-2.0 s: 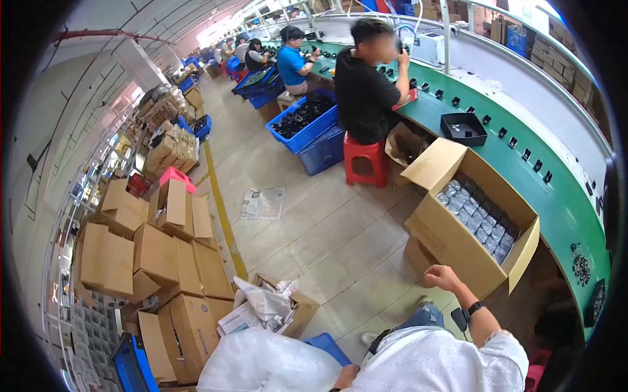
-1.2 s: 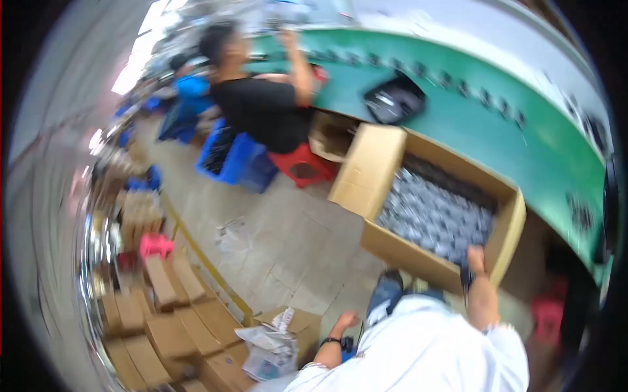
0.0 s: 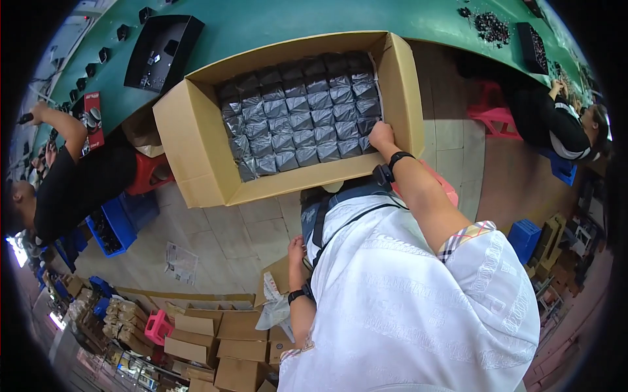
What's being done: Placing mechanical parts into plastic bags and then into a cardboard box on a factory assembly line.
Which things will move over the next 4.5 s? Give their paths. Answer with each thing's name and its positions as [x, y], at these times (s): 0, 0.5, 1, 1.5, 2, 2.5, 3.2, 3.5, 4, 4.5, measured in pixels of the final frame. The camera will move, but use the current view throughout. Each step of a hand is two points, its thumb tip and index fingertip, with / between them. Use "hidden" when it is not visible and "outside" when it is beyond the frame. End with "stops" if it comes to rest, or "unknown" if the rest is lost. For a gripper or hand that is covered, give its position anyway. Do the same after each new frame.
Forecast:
wad of clear plastic bags: hidden hidden hidden [353, 166] [315, 157] [312, 157] [324, 154] [324, 154] [334, 160] [317, 153]
black plastic housing: hidden hidden hidden [332, 128] [326, 108] stops
left hand: [300, 235]/[302, 234] [287, 223]/[290, 220] [420, 312]/[431, 300] [358, 169]/[351, 135] [313, 164]/[310, 156] [311, 160]/[307, 151] [322, 160]/[318, 156] [322, 160]/[317, 157] [334, 166]/[331, 147] [316, 158]/[309, 143]
right hand: [374, 133]/[377, 129] [369, 143]/[373, 141] [377, 137]/[378, 135] [359, 159]/[359, 164] [371, 130]/[378, 121] [372, 138]/[373, 138] [368, 113]/[372, 112] [372, 117]/[372, 117] [344, 163]/[345, 161] [364, 102]/[369, 99]

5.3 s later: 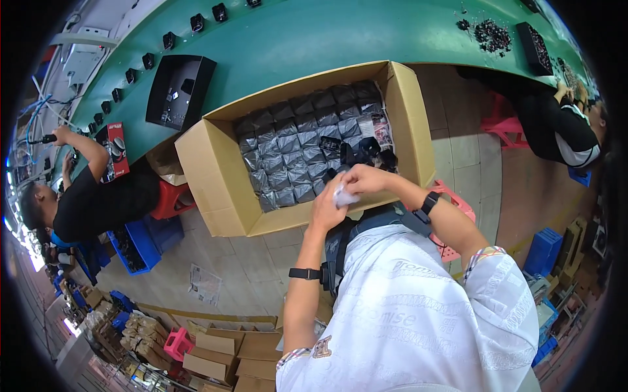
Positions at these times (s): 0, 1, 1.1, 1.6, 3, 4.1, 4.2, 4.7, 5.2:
wad of clear plastic bags: [343, 196] [336, 190] [337, 190] [346, 185] [331, 172] [324, 195] [329, 196] [339, 190] [333, 194]
left hand: [339, 195]/[337, 180] [338, 194]/[331, 184] [339, 196]/[332, 184] [338, 197]/[332, 187] [339, 178]/[328, 171] [325, 201]/[320, 186] stops
right hand: [347, 187]/[345, 189] [368, 122]/[368, 124] [368, 123]/[367, 124] [357, 109]/[356, 110] [370, 146]/[370, 149] [386, 312]/[362, 321] [406, 385]/outside [426, 315]/[408, 332] [349, 122]/[357, 121]

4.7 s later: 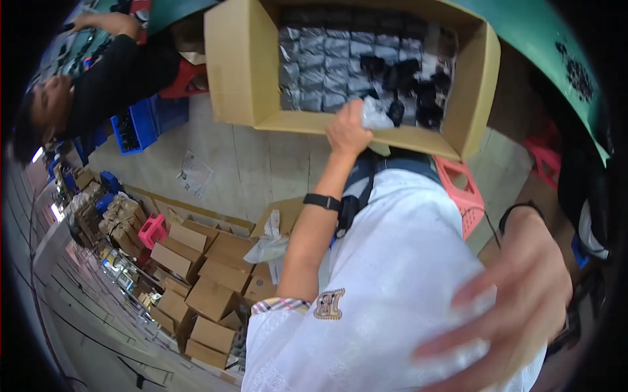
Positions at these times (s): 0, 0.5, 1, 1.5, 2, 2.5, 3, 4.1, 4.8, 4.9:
wad of clear plastic bags: [375, 115] [366, 117] [360, 113] [353, 102] [341, 106] [338, 100] [337, 102] [353, 109] [355, 115] [356, 114]
clear plastic bag: hidden hidden [387, 38] [370, 84] hidden hidden hidden hidden hidden hidden
left hand: [361, 122]/[360, 103] [355, 122]/[354, 105] [353, 120]/[350, 106] [365, 104]/[359, 102] [345, 112]/[336, 103] [343, 110]/[332, 103] [339, 110]/[332, 102] [356, 116]/[347, 101] [357, 115]/[349, 86] [359, 116]/[355, 87]
right hand: [476, 317]/[451, 334] [407, 57]/[415, 60] [407, 49]/[406, 53] [384, 96]/[379, 95] [414, 61]/[415, 61] [414, 40]/[417, 41] [421, 44]/[425, 37] [418, 71]/[421, 68] [370, 104]/[368, 102] [359, 101]/[357, 99]

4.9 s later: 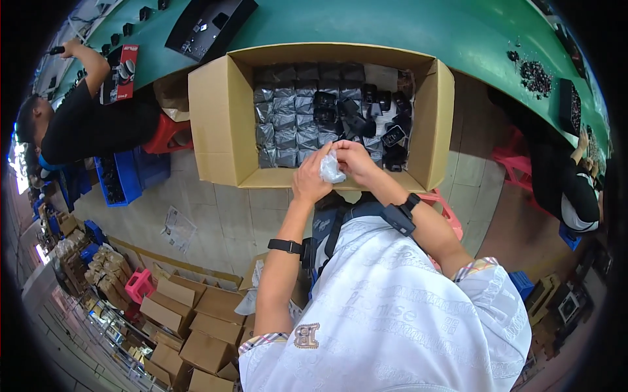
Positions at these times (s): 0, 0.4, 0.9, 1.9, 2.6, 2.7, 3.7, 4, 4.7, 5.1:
wad of clear plastic bags: [331, 169] [304, 162] [306, 164] [342, 163] [326, 166] [328, 166] [293, 171] [306, 164] [332, 177] [305, 166]
left hand: [334, 170]/[328, 144] [309, 158]/[308, 146] [310, 162]/[307, 156] [344, 168]/[341, 153] [335, 169]/[327, 159] [334, 169]/[326, 160] [301, 171]/[294, 164] [315, 167]/[301, 162] [338, 186]/[335, 167] [305, 163]/[305, 158]
right hand: [333, 156]/[331, 154] [379, 148]/[377, 142] [385, 143]/[384, 137] [370, 137]/[374, 132] [381, 155]/[376, 151] [384, 160]/[378, 156] [356, 166]/[359, 164] [360, 159]/[364, 158] [346, 175]/[345, 176] [365, 156]/[365, 160]

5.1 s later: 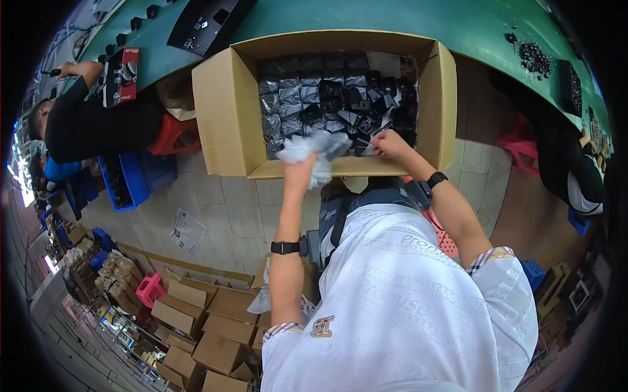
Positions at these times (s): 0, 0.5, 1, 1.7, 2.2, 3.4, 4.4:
wad of clear plastic bags: [312, 153] [304, 157] [298, 161] [304, 152] stops
small bunch of clear plastic bags: hidden hidden hidden [367, 126] hidden [366, 123] [378, 115]
left hand: [311, 150]/[311, 145] [298, 150]/[293, 146] [308, 158]/[291, 154] stops
right hand: [372, 142]/[371, 146] [365, 134]/[370, 135] [370, 142]/[378, 140] [371, 125]/[369, 125] [367, 123]/[372, 119] [367, 105]/[369, 108] [369, 92]/[366, 95]

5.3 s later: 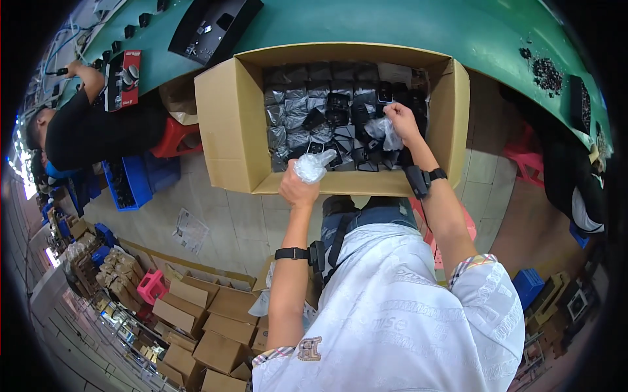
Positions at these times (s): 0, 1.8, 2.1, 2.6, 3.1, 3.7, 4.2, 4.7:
wad of clear plastic bags: [311, 168] [310, 170] [309, 168] [306, 169] [307, 169] [310, 166] [326, 165] [322, 174]
small bunch of clear plastic bags: [386, 132] [399, 116] [386, 128] [385, 104] [384, 108] [385, 147] [414, 171] [419, 158]
clear plastic bag: hidden hidden hidden hidden [368, 88] [379, 112] [364, 135] hidden
left hand: [320, 169]/[301, 163] [316, 170]/[300, 166] [315, 170]/[300, 165] [312, 171]/[298, 165] [314, 171]/[299, 166] [315, 167]/[300, 162] [335, 166]/[319, 140] [321, 176]/[312, 160]
right hand: [384, 108]/[383, 112] [377, 101]/[379, 97] [380, 108]/[384, 109] [384, 86]/[391, 84] [384, 101]/[383, 98] [381, 128]/[386, 126] [410, 141]/[400, 148] [414, 133]/[412, 136]

